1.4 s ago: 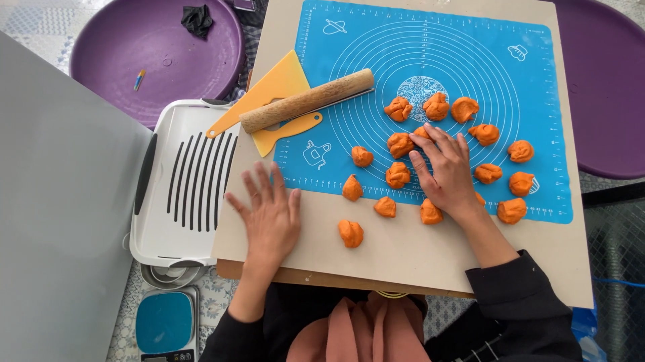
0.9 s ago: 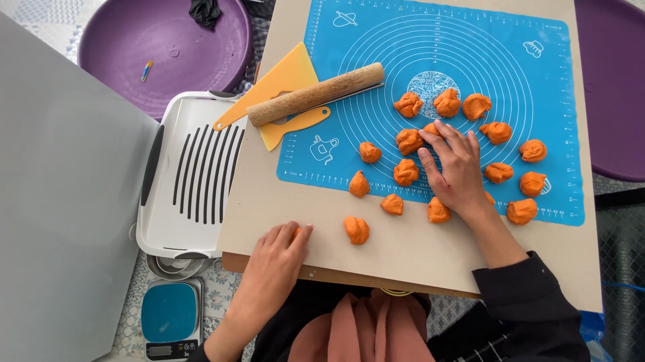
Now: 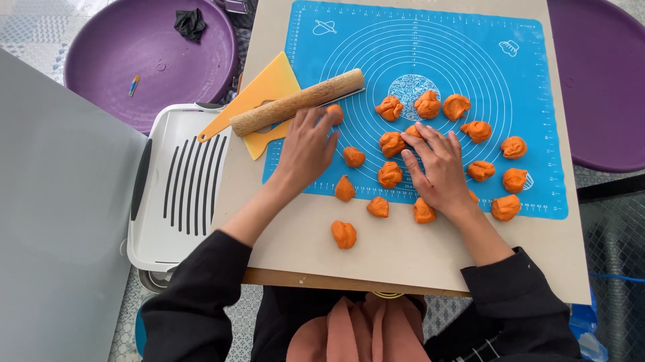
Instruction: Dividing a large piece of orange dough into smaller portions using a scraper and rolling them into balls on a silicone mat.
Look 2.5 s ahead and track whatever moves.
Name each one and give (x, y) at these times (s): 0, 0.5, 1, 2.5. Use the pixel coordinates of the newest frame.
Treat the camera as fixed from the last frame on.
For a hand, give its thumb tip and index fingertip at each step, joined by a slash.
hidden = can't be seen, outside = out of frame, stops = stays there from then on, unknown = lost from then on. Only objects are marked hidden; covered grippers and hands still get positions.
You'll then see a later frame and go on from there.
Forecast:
orange dough piece: (344, 234) (344, 232) (283, 232) hidden
left hand: (337, 136)/(339, 119) (353, 239)/(358, 225) (300, 207)/(305, 230) (313, 255)/(296, 217)

